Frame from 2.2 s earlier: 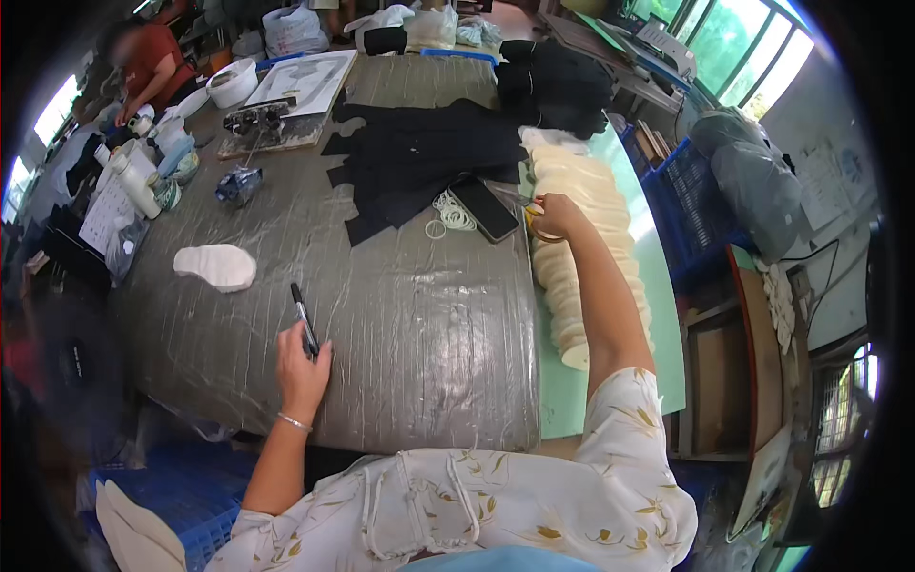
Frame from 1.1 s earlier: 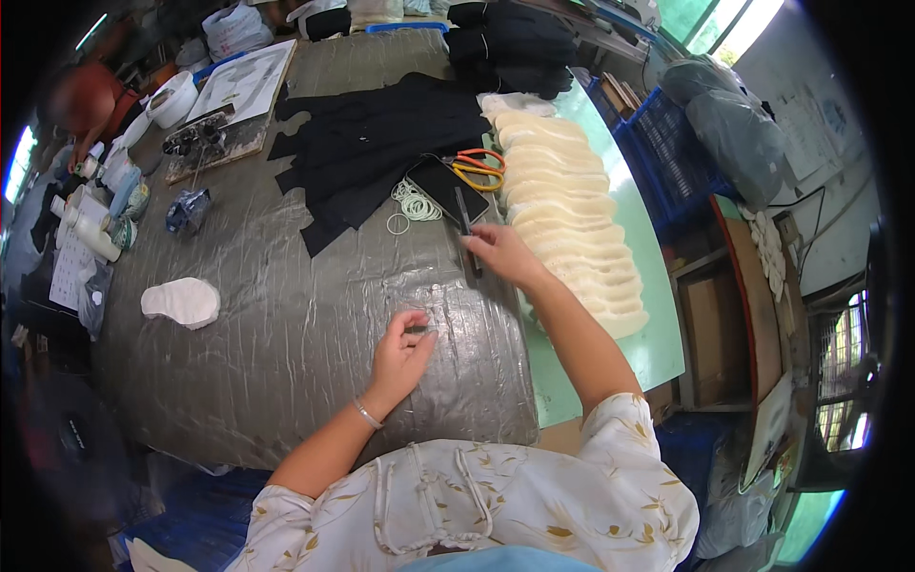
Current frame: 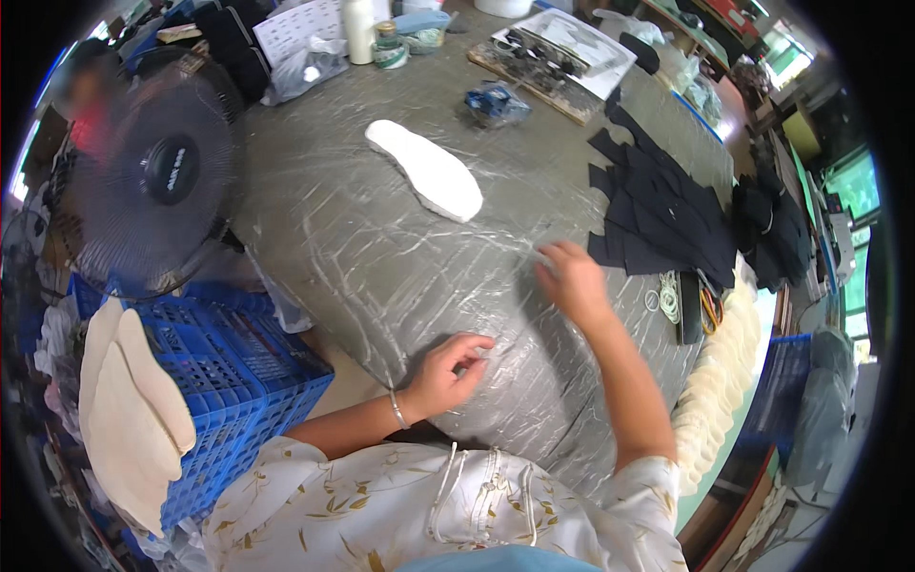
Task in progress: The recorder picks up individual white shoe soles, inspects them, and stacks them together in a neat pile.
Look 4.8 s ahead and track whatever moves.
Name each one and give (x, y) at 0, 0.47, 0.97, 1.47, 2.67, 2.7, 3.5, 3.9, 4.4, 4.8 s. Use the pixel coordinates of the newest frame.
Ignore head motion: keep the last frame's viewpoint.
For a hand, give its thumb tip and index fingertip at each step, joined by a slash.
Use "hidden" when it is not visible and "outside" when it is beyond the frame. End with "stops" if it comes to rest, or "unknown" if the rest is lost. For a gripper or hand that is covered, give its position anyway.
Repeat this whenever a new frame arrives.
white fleece insole: (426, 170) (442, 195) (552, 401) stops
beige insole marked 5T: (156, 379) (156, 379) (156, 379) (156, 379) (148, 379) (148, 380) (124, 338) (30, 303) (50, 298) (370, 407)
left hand: (480, 366)/(490, 345) (395, 386)/(397, 369) (432, 410)/(444, 392) (353, 442)/(324, 413) (145, 428)/(151, 428) (147, 428)/(152, 427) (77, 357)/(79, 355) unknown
right hand: (540, 268)/(543, 251) (493, 257)/(494, 254) (600, 468)/(602, 457) (535, 445)/(539, 438) (347, 462)/(325, 451) (318, 467)/(290, 457) (191, 452)/(183, 447) (187, 447)/(179, 446) (105, 427)/(84, 398) (402, 543)/(428, 509)

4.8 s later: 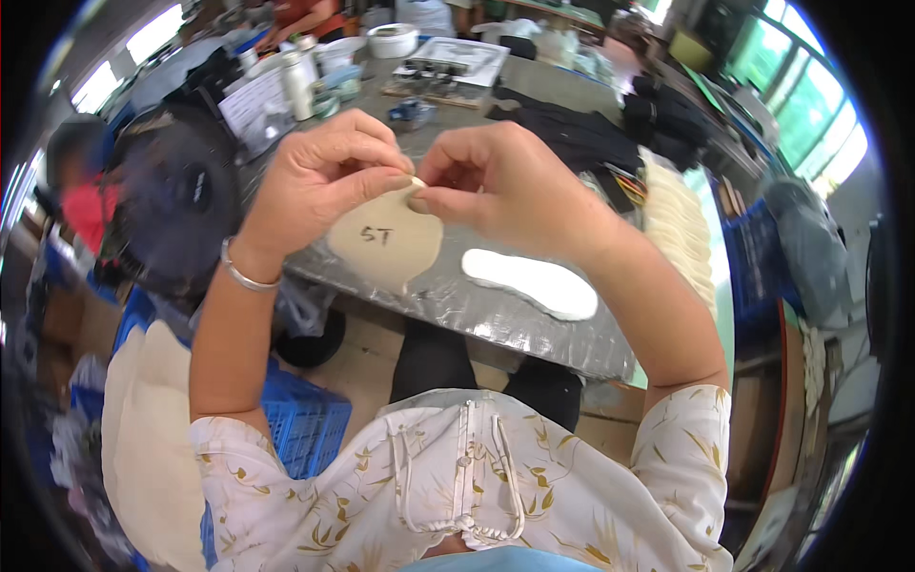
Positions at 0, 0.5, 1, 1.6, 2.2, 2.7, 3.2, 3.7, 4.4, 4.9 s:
white fleece insole: (530, 282) (530, 282) (530, 282) (528, 287) (497, 297) stops
beige insole marked 5T: (385, 240) (587, 210) (615, 247) (639, 215) (601, 250) (491, 296) (461, 313) (455, 320) stops
left hand: (396, 185)/(403, 171) (460, 241)/(473, 247) (506, 229)/(507, 218) (515, 293)/(530, 260) (498, 207)/(513, 210) (439, 242)/(440, 235) (426, 249)/(424, 247) stops
right hand: (422, 203)/(430, 187) (668, 228)/(664, 218) (675, 249)/(672, 237) (707, 226)/(706, 209) (697, 241)/(694, 224) (606, 303)/(601, 305) (594, 308)/(591, 314) stops

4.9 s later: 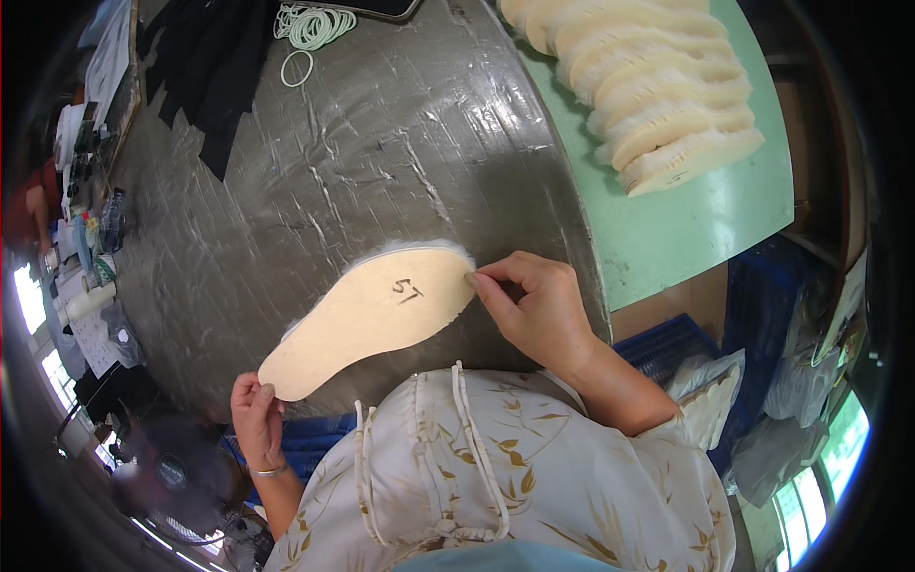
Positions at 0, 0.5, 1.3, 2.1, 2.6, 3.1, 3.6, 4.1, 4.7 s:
white fleece insole: (370, 255) (370, 255) (370, 255) (370, 255) (405, 266) (293, 247) (179, 283) (272, 304) (290, 302)
beige insole marked 5T: (366, 313) (376, 319) (380, 318) (384, 311) (380, 310) (232, 416) (213, 523) (249, 516) (170, 428)
left hand: (265, 386)/(260, 376) (294, 388)/(283, 377) (318, 368)/(294, 351) (313, 355)/(301, 337) (312, 357)/(300, 337) (225, 401)/(173, 406) (195, 507)/(172, 555) (204, 497)/(212, 525) (170, 424)/(168, 399)
right hand: (479, 283)/(483, 281) (501, 277)/(505, 276) unknown

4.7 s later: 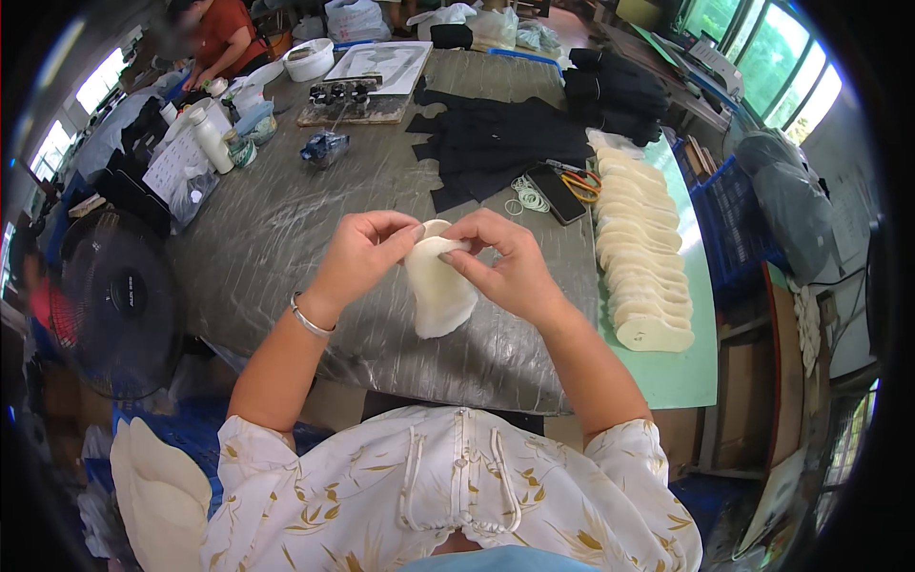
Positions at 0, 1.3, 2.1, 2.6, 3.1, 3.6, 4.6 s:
white fleece insole: (440, 289) (460, 311) (464, 305) (462, 313) (446, 304) (449, 310) (429, 314)
beige insole marked 5T: (433, 229) (453, 254) (465, 249) (461, 265) (449, 266) (454, 279) (446, 293)
left hand: (416, 230)/(423, 226) (443, 237)/(450, 235) (446, 245)/(466, 249) (442, 290)/(459, 267) (411, 285)/(422, 266) (412, 295)/(422, 281) (382, 276)/(399, 265)
right hand: (449, 259)/(450, 242) (492, 288)/(478, 277) (491, 269)/(482, 255) (486, 286)/(482, 270) (498, 305)/(505, 277) (485, 305)/(489, 295) (468, 333)/(476, 317)

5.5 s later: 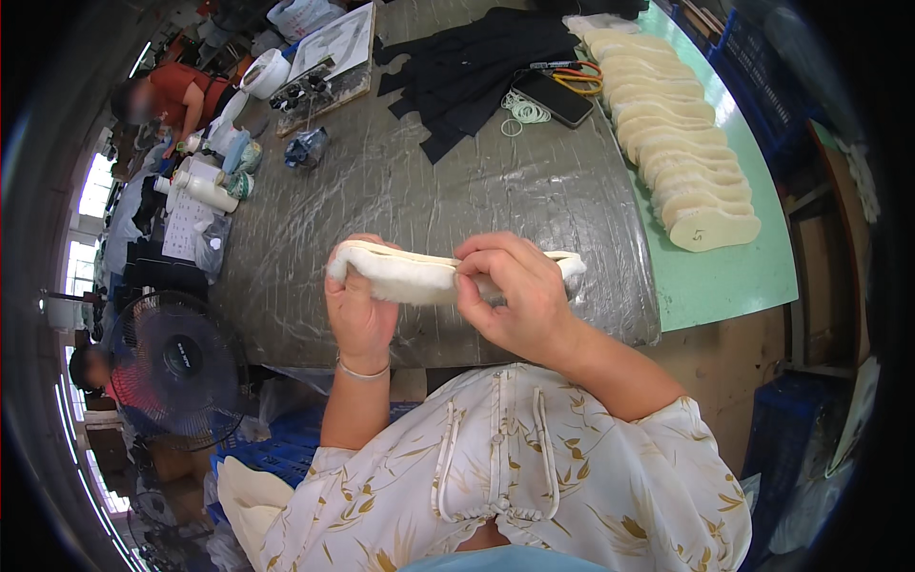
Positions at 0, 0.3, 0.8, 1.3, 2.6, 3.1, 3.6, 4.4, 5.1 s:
white fleece insole: (440, 279) (440, 279) (418, 278) (412, 285) (492, 283) (493, 290) (490, 290) (505, 284) (506, 282)
beige insole marked 5T: (440, 259) (440, 255) (421, 257) (416, 263) (497, 271) (498, 274) (491, 278) (510, 274) (513, 272)
left hand: (353, 270)/(369, 249) (358, 271)/(369, 255) (332, 278)/(345, 261) (335, 285)/(347, 267) (479, 285)/(488, 270) (480, 288)/(489, 276) (497, 301)/(498, 263) (518, 285)/(523, 269) (508, 283)/(518, 271)
right hand: (463, 278)/(472, 271) (464, 273)/(475, 267) (499, 280)/(501, 261) (497, 272)/(500, 260) (557, 288)/(552, 274) (552, 286)/(554, 276) (544, 285)/(549, 277) (559, 283)/(558, 274) (564, 276)/(560, 254)

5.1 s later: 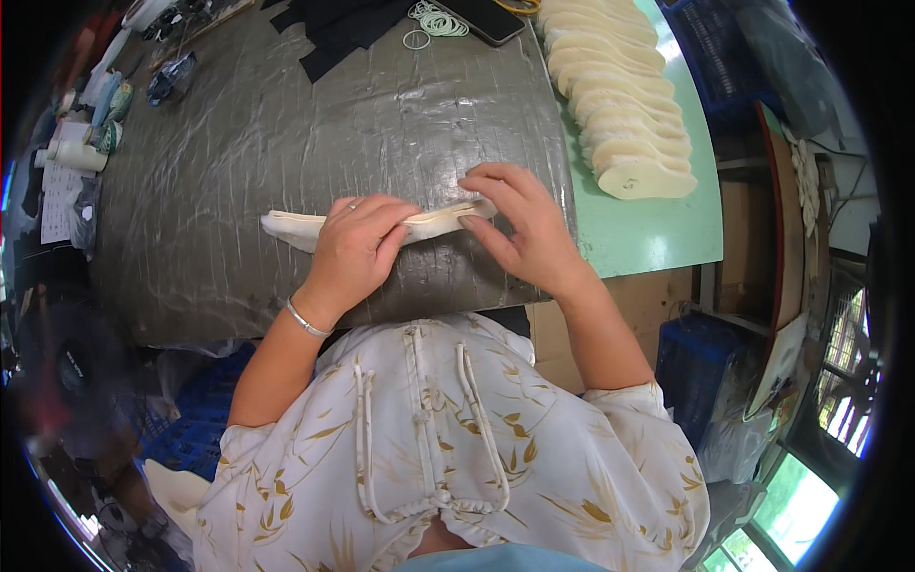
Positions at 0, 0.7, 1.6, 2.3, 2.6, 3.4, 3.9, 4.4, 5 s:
white fleece insole: (399, 230) (403, 231) (398, 228) (411, 207) (353, 174) (402, 223) (423, 241) (415, 239) (409, 242)
beige insole marked 5T: (407, 217) (409, 216) (388, 185) (407, 179) (358, 135) (405, 202) (425, 218) (417, 221) (410, 227)
left hand: (401, 229)/(413, 215) (395, 229)/(406, 212) (364, 219)/(373, 195) (407, 217)/(409, 180) (257, 176)/(249, 134) (303, 224)/(295, 183) (390, 233)/(382, 205) (386, 235)/(382, 220) (392, 239)/(392, 227)
right hand: (473, 223)/(469, 196) (463, 225)/(466, 196) (485, 246)/(492, 162) (461, 224)/(457, 174) (461, 231)/(480, 139) (510, 232)/(504, 195) (519, 240)/(500, 205) (489, 238)/(485, 225) (471, 237)/(469, 229)

